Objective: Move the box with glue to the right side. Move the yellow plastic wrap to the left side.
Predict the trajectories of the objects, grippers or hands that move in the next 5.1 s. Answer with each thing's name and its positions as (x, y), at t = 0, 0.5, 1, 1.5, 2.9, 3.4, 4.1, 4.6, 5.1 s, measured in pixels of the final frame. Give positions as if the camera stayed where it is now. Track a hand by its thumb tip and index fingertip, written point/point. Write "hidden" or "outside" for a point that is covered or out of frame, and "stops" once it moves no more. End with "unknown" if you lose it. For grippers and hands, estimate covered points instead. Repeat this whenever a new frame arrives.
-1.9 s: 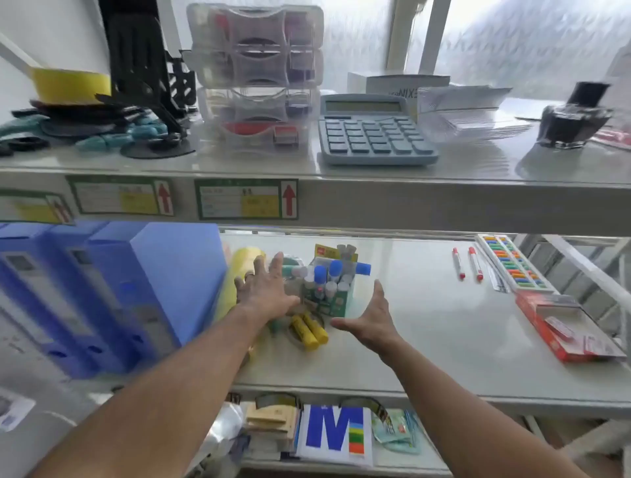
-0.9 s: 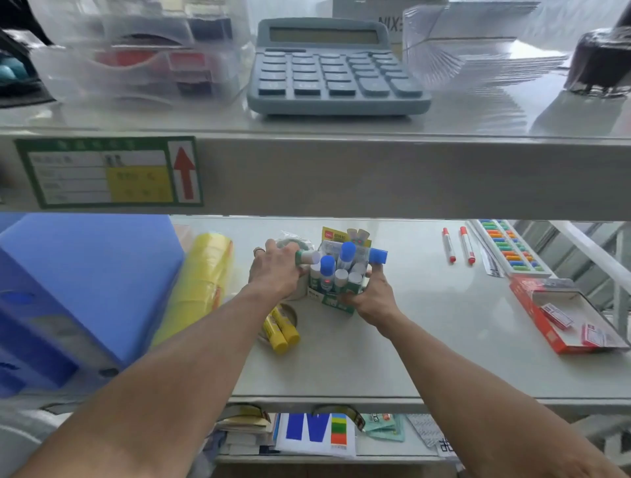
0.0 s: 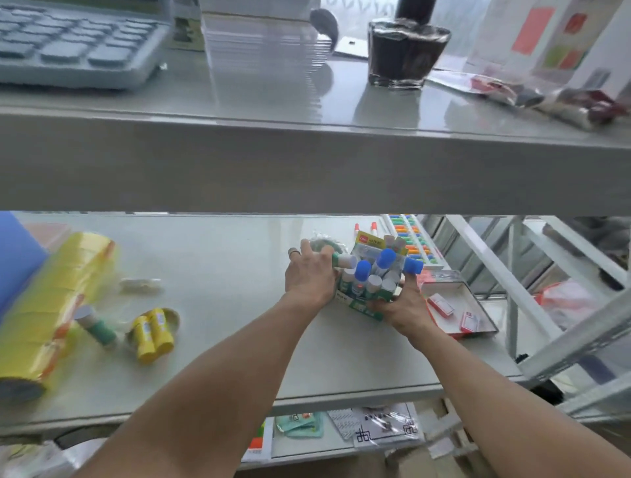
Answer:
green glue stick display box: (371, 281) (384, 277) stops
long yellow wrapped roll: (54, 310) (54, 310) (54, 310) (40, 315) (98, 319) (212, 316) (303, 307) (317, 304) (315, 303)
green glue stick with white cap: (96, 326) (96, 326) (96, 326) (96, 326) (147, 330) (252, 329) (345, 327) (364, 323) (360, 320)
small clear glue tube: (141, 285) (141, 285) (141, 285) (142, 268) hidden hidden hidden hidden hidden
clear glue bottle with blue cap: (383, 265) (397, 263) stops
clear glue bottle with blue cap: (405, 264) (420, 262) stops
clear glue bottle with blue cap: (360, 279) (374, 275) stops
left hand: (336, 266)/(326, 255) (319, 280)/(309, 232) (63, 287)/(52, 254) (77, 310)/(44, 267) (132, 323)/(97, 274) (241, 324)/(208, 275) (336, 313)/(292, 274) (351, 307)/(306, 270) (362, 318)/(325, 276)
right hand: (370, 304)/(393, 268) (375, 328)/(389, 313) (144, 269)/(153, 239) (153, 268)/(161, 268) (137, 348)/(160, 323) (242, 347)/(257, 319) (333, 344)/(336, 314) (351, 336)/(352, 308) (361, 339)/(361, 299)

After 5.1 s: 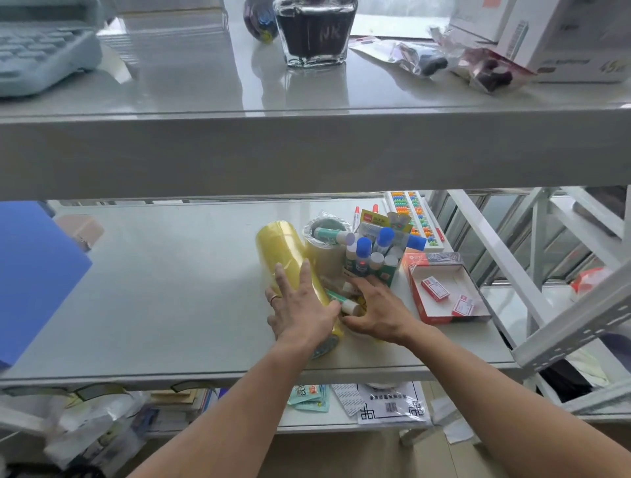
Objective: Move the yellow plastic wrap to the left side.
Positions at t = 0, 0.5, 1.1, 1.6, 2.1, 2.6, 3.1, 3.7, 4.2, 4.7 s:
long yellow wrapped roll: (296, 284) (296, 284) (284, 288) (287, 287) (273, 279) (152, 257) (99, 260) (93, 258) (80, 256) (75, 257)
green glue stick with white cap: (344, 302) hidden hidden hidden hidden (328, 308) stops
pair of yellow glue sticks: hidden (353, 312) (369, 316) stops
left hand: (340, 299)/(306, 258) (334, 305)/(298, 265) (254, 276)/(249, 286) (283, 286)/(291, 302) (277, 288)/(277, 299) (150, 307)/(119, 269) (105, 320)/(74, 284) (83, 323)/(77, 298) (66, 322)/(61, 295) (70, 322)/(57, 302)
right hand: (342, 319)/(347, 281) (341, 321)/(349, 282) (329, 277)/(336, 270) (267, 311)/(316, 299) (263, 325)/(304, 289) (130, 327)/(167, 273) (91, 331)/(122, 278) (85, 327)/(112, 286) (67, 325)/(95, 289) (77, 332)/(103, 285)

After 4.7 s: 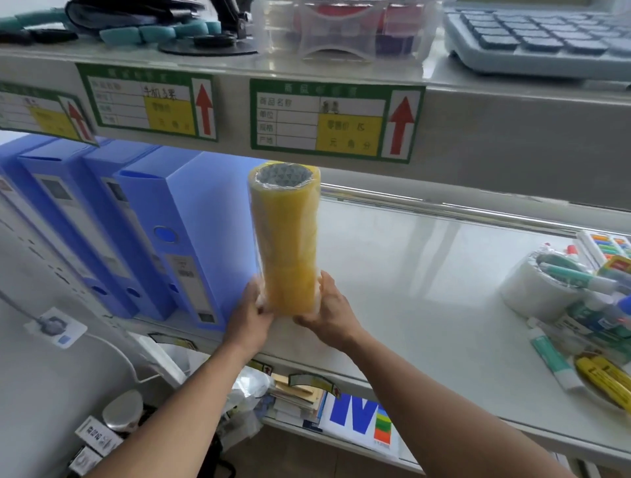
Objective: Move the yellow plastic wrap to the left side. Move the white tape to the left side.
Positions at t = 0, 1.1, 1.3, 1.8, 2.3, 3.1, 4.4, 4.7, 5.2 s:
long yellow wrapped roll: (287, 239) (273, 250) stops
wrapped white tape stack: (542, 286) (549, 284) (554, 284) (437, 289) (385, 303) (364, 293) stops
thin white tape ring: (601, 379) (601, 379) (601, 379) (601, 379) (601, 379) (601, 379) (601, 379) (601, 379) (627, 389)
green glue stick with white cap: (577, 278) (574, 276) (603, 263) outside outside outside hidden outside outside
pair of yellow glue sticks: (606, 379) (606, 379) (606, 379) (606, 379) (606, 379) (606, 379) (609, 379) outside outside
left hand: (285, 304)/(273, 280) (592, 309)/(541, 250) (598, 298)/(544, 257) (470, 301)/(443, 278) (409, 323)/(367, 264) (371, 324)/(356, 301) (585, 394)/(582, 336) (554, 365)/(561, 332) (621, 408)/(620, 409)
right hand: (293, 315)/(312, 274) (618, 285)/(607, 277) outside outside outside (367, 327)/(383, 299) (624, 401)/(615, 368) outside outside

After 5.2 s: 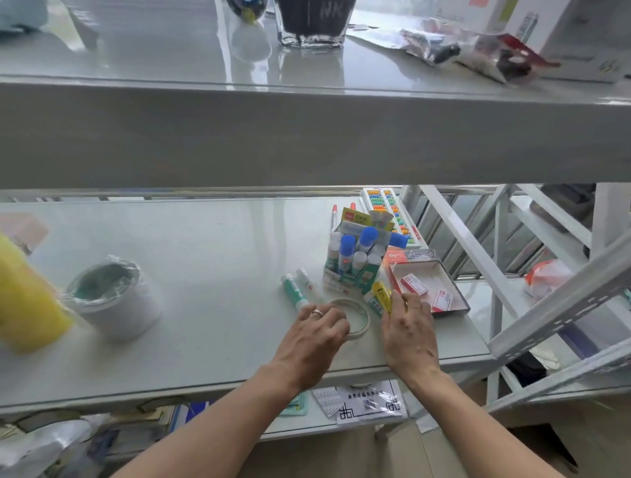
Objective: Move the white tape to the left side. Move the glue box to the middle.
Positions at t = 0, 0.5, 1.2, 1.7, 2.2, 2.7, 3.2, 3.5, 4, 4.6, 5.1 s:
thin white tape ring: (348, 317) (314, 336) (254, 344) (245, 344) (124, 293) (92, 280) (96, 281) stops
green glue stick with white cap: (375, 304) (374, 305) (373, 309) (364, 326) stops
pair of yellow glue sticks: (383, 297) (384, 297) (379, 300) (385, 312) stops
left hand: (342, 335)/(342, 336) (307, 359)/(305, 361) (243, 373)/(247, 369) (232, 373)/(235, 370) (100, 321)/(105, 317) (78, 308)/(66, 268) (84, 305)/(67, 260) (85, 306)/(67, 263) (95, 303)/(54, 244) (315, 273)/(313, 243) (318, 275)/(324, 246)
right hand: (386, 316)/(392, 302) (382, 317)/(392, 294) (375, 325)/(389, 299) (366, 328)/(386, 300) (111, 321)/(133, 268) (83, 306)/(107, 255) (91, 306)/(108, 261) (89, 306)/(109, 260) (161, 298)/(190, 246) (372, 285)/(393, 259) (362, 281)/(372, 255)

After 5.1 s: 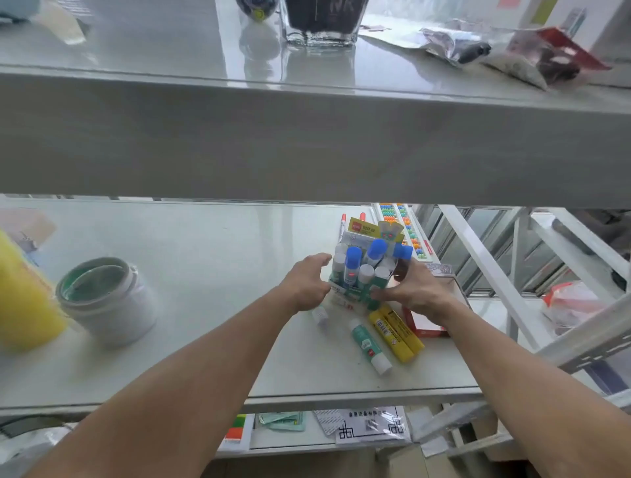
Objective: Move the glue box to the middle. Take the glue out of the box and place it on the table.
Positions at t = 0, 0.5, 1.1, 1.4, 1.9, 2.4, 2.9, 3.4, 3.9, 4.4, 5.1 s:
green glue stick display box: (363, 268) (368, 252) (236, 281) (211, 299) stops
clear glue bottle with blue cap: (374, 256) (382, 238) (242, 265) (212, 284) (201, 290) (198, 289) (172, 291) (188, 224) (257, 275) (260, 271) (179, 292)
clear glue bottle with blue cap: (394, 250) (401, 233) (255, 254) (217, 275) (203, 276) (193, 277) (177, 280) (279, 224) (279, 261) (251, 264) (251, 264)
clear glue bottle with blue cap: (352, 266) (355, 251) (211, 289) (181, 307) (175, 310) (170, 311) (153, 311) (153, 311) hidden hidden (126, 312)
left hand: (322, 288)/(330, 258) (329, 276)/(346, 246) (168, 341)/(179, 305) (168, 348)/(172, 321) (168, 349)/(169, 320) (170, 350)/(167, 318) (196, 296)/(183, 262) (183, 180)/(208, 185) (256, 244)/(267, 237) (269, 250)/(266, 227) (136, 283)/(145, 277)
right hand: (368, 298)/(380, 269) (378, 281)/(388, 250) (252, 312)/(257, 268) (220, 328)/(227, 286) (218, 335)/(227, 291) (212, 338)/(224, 292) (227, 272)/(233, 267) (326, 200)/(332, 199) (293, 243)/(297, 240) (297, 242)/(306, 220) (162, 303)/(177, 301)

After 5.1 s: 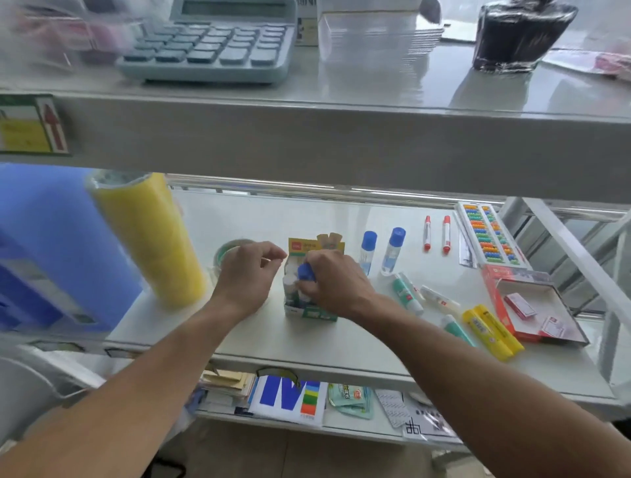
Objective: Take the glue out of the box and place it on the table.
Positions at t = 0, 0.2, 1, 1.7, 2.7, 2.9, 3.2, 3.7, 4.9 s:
green glue stick with white cap: (457, 331) (457, 331) (457, 331) (418, 326) (336, 252) (336, 251) (352, 245) (345, 253) hidden
green glue stick with white cap: (407, 295) (407, 295) (407, 295) (375, 290) (296, 278) (301, 287) hidden hidden hidden
clear glue bottle with blue cap: (306, 279) (360, 231) (437, 249) (417, 244) stops
left hand: (279, 260)/(285, 257) (286, 268)/(291, 262) (374, 301)/(382, 293) (389, 299)/(365, 302) (304, 282)/(296, 281) (309, 293)/(303, 279) (325, 290)/(339, 274) (304, 285)/(315, 268) (293, 321)/(292, 294)
right hand: (298, 279)/(311, 278) (370, 211)/(378, 217) (427, 241)/(444, 239) (422, 335)/(433, 325) (338, 251)/(344, 241) (336, 251)/(342, 240) (348, 243)/(357, 234) (340, 255)/(347, 239) (326, 312)/(334, 299)

